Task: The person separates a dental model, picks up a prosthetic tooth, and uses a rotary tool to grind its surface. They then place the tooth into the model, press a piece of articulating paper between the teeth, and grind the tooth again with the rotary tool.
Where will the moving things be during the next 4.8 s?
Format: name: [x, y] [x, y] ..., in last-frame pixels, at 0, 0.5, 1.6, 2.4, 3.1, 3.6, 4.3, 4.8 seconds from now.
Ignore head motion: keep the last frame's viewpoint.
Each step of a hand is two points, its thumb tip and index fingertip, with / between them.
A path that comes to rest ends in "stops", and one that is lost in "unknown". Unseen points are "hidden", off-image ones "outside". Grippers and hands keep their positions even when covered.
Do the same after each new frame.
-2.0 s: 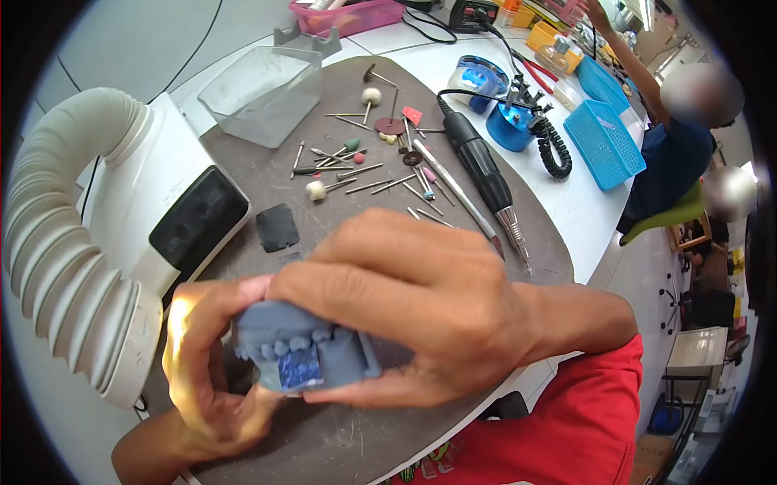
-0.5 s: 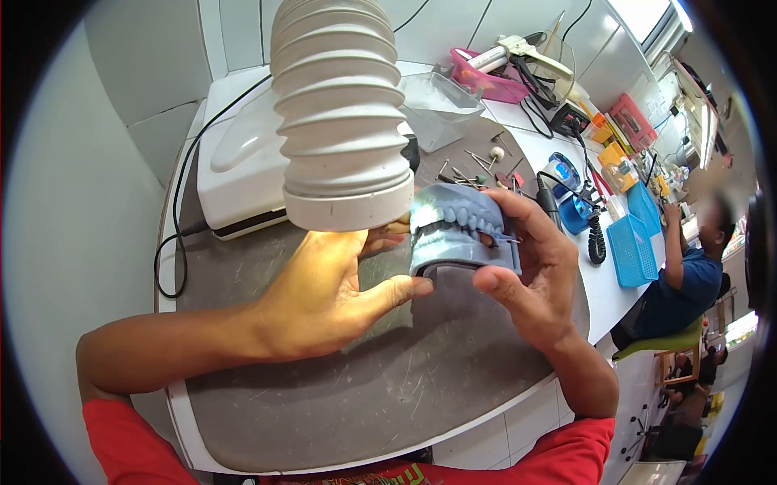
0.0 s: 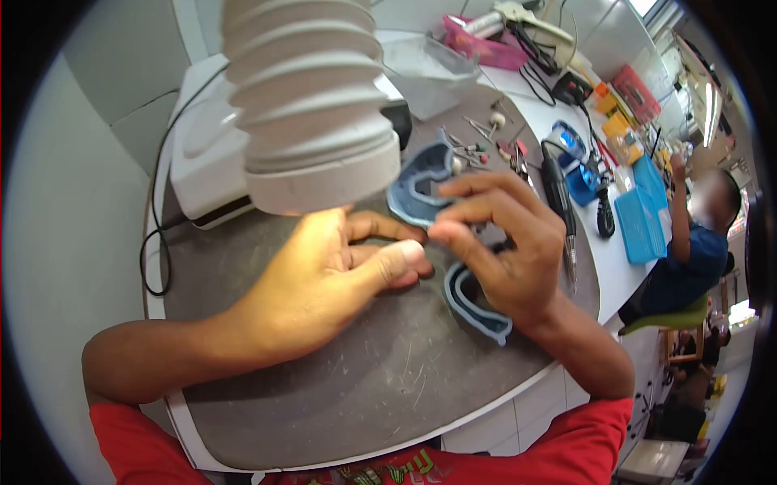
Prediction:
blue-gray upper dental model: [419, 184] [464, 144] [468, 169] stops
blue-gray lower dental model: [467, 303] [466, 290] [392, 232] [417, 225] stops
small ivory prosthetic tooth: [493, 244] [494, 270] [494, 270] [484, 267] [460, 272] [447, 270] [400, 245] hidden
black and silver rotary tool: [557, 198] [557, 198] [557, 198] [557, 198] [557, 198] [557, 198] [562, 205] [643, 222]
dark blue articulating paper: [490, 194] [471, 181] [468, 201] [468, 201] hidden hidden hidden hidden
left hand: [410, 247]/[396, 187] [421, 322]/[481, 303] [376, 216]/[377, 202] [399, 267]/[407, 166] [428, 295]/[443, 249] [426, 294]/[446, 267] [390, 248]/[389, 220] [370, 228]/[378, 197]
right hand: [437, 230]/[449, 214] [491, 150]/[486, 146] [500, 292]/[501, 258] [495, 274]/[476, 252] [469, 276]/[440, 213] [454, 273]/[427, 212] [551, 231]/[582, 251] [640, 193]/[618, 206]

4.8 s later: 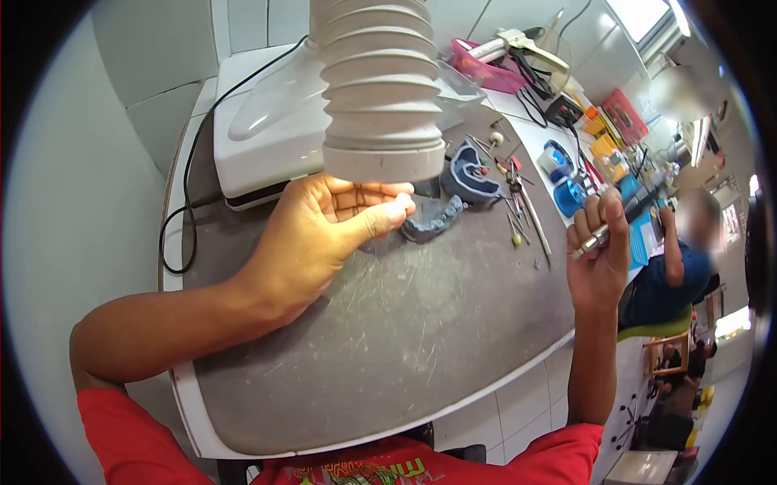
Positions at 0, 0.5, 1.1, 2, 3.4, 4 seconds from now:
black and silver rotary tool: [619, 221] [534, 274] [516, 289] [508, 294] [509, 293] [510, 286]
left hand: [401, 215]/[405, 193] [395, 228]/[394, 198] [415, 222]/[398, 181] [406, 228]/[383, 186] unknown
right hand: [617, 198]/[598, 209] [442, 233]/[455, 197] [419, 247]/[448, 207] [412, 244]/[442, 212] [415, 246]/[439, 209] [425, 243]/[448, 198]

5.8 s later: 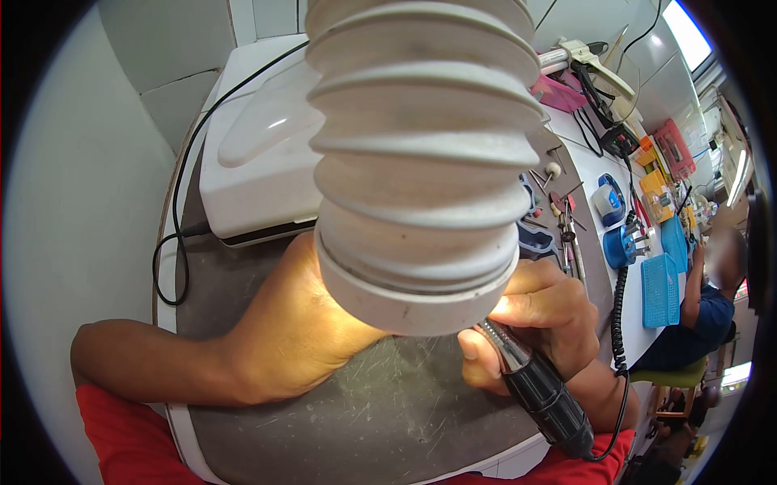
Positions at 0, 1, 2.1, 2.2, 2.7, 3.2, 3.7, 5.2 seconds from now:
right hand: [442, 334]/[488, 296] [446, 346]/[498, 305] [455, 351]/[500, 303] [455, 353]/[501, 306] [453, 354]/[499, 304] [455, 352]/[502, 300] [464, 348]/[514, 297] [455, 349]/[500, 316]

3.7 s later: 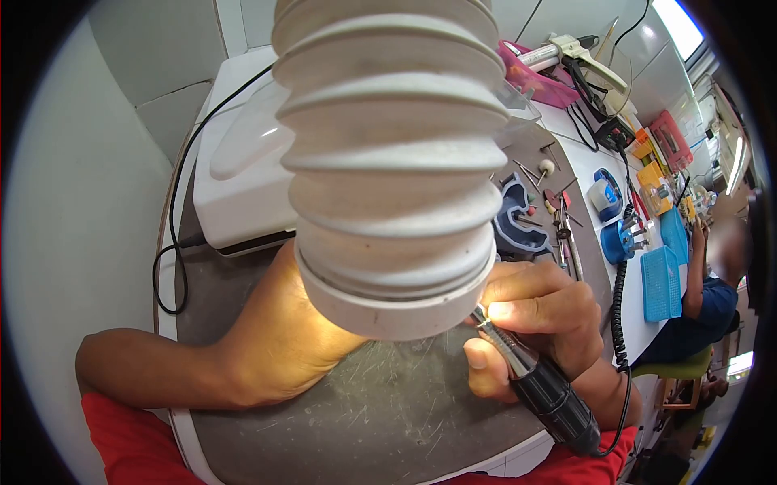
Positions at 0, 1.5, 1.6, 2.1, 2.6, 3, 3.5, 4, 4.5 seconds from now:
right hand: [455, 350]/[502, 299] [447, 352]/[489, 318] [445, 354]/[487, 321] [448, 350]/[491, 320] [449, 349]/[492, 321] [448, 349]/[488, 322] [448, 350]/[493, 313] [450, 343]/[488, 315] [448, 347]/[496, 318]

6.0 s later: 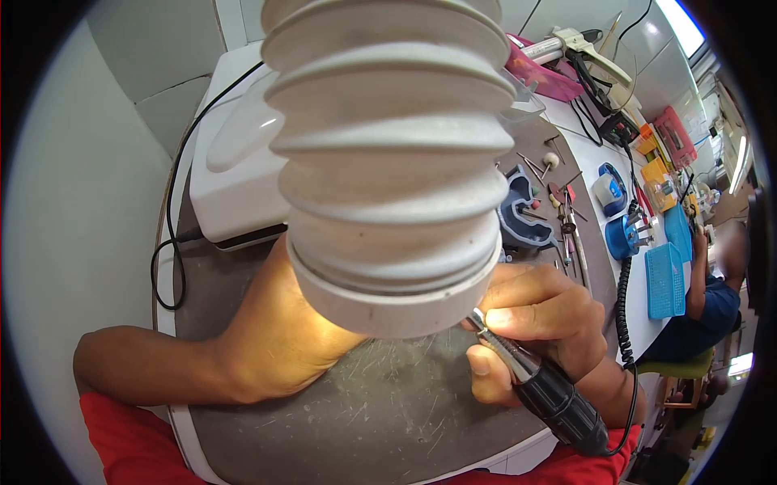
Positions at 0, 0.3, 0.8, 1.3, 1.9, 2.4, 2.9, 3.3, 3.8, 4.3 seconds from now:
left hand: [415, 303]/[395, 230] [409, 314]/[395, 243] [403, 315]/[377, 227] [402, 317]/[381, 229] [403, 322]/[381, 230] [400, 319]/[375, 223] [400, 319]/[384, 232] [398, 315]/[379, 245] [396, 316]/[385, 251] unknown

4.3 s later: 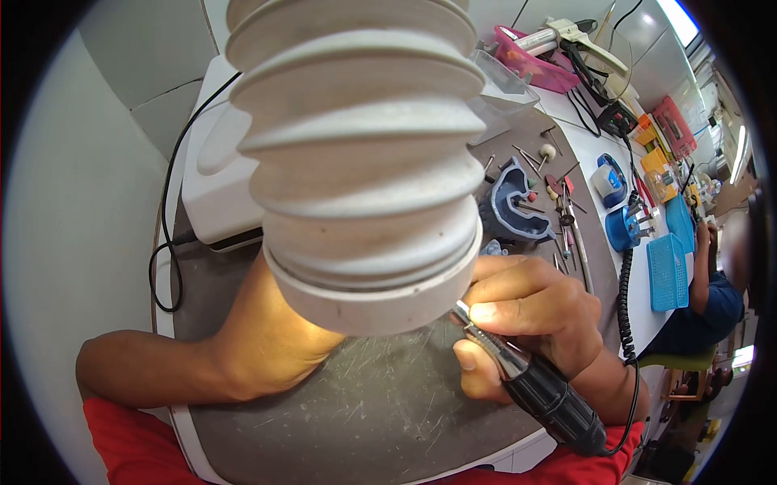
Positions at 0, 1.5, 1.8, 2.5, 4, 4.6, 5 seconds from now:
right hand: [451, 348]/[479, 307] [458, 347]/[489, 298] [456, 345]/[487, 296] [457, 356]/[491, 304] [449, 347]/[489, 295] [464, 348]/[500, 296] [460, 352]/[490, 301]

